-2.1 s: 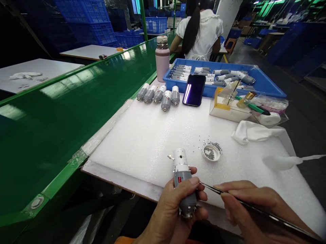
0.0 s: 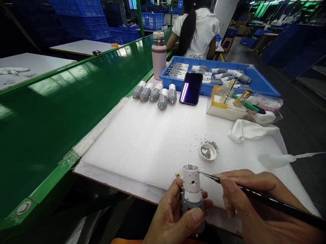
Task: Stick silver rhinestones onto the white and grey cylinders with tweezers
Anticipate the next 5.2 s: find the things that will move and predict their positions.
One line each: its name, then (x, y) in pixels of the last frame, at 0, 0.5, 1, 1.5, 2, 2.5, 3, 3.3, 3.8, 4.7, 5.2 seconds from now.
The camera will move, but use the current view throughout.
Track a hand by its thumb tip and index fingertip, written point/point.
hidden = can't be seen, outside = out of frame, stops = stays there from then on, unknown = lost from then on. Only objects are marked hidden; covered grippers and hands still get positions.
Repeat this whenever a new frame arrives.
white and grey cylinder: (193, 200) (192, 200) (193, 201) (193, 202) (189, 198) (187, 199) (191, 204) (188, 201) (185, 197) (183, 209) (181, 218)
black tweezers: (263, 199) (267, 197) (266, 195) (266, 193) (270, 183) (271, 184) (250, 176) (249, 175) (251, 181) (268, 197) (266, 200)
left hand: (201, 208)/(195, 180) (200, 208)/(194, 181) (202, 213)/(193, 182) (203, 211)/(196, 186) (202, 208)/(194, 190) (202, 207)/(193, 192) (201, 214)/(202, 192) (204, 212)/(197, 197) (198, 207)/(191, 188) (181, 187)/(198, 195) (178, 184)/(196, 212)
right hand: (221, 180)/(229, 188) (227, 181)/(234, 189) (223, 179)/(229, 185) (223, 180)/(228, 184) (227, 176)/(234, 184) (225, 175)/(230, 183) (227, 170)/(232, 177) (227, 171)/(231, 177) (223, 172)/(228, 178) (238, 184)/(242, 189) (243, 191)/(248, 194)

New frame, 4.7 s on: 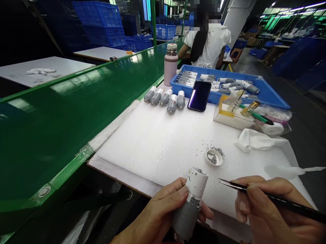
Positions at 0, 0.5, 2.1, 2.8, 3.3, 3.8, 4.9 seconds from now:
white and grey cylinder: (190, 205) (187, 214) (187, 197) (186, 199) (183, 212) (182, 212) (183, 206)
black tweezers: (273, 199) (271, 203) (270, 208) (264, 218) (264, 213) (263, 212) (265, 206)
left hand: (189, 185)/(204, 195) (186, 183)/(202, 211) (200, 188)/(194, 197) (202, 197)/(185, 189) (179, 174)/(202, 209) (179, 175)/(196, 212) (183, 174)/(202, 198)
right hand: (244, 186)/(247, 191) (248, 194)/(254, 197) (246, 197)/(252, 204) (230, 199)/(237, 207) (242, 205)/(247, 206) (239, 203)/(248, 207) (241, 188)/(247, 197)

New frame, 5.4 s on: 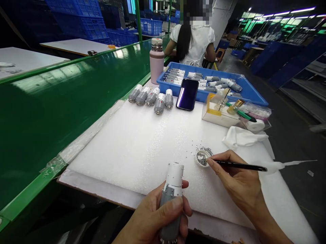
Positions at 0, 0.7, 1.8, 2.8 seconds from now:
white and grey cylinder: (172, 202) (170, 193) (176, 181) (173, 187)
black tweezers: (235, 165) (235, 166) (267, 196) hidden
left hand: (184, 195)/(188, 184) (191, 193)/(183, 183) (192, 175)/(184, 165) (189, 183)/(184, 171)
right hand: (208, 160)/(210, 161) (209, 160)/(210, 161) (227, 179)/(231, 184) unknown

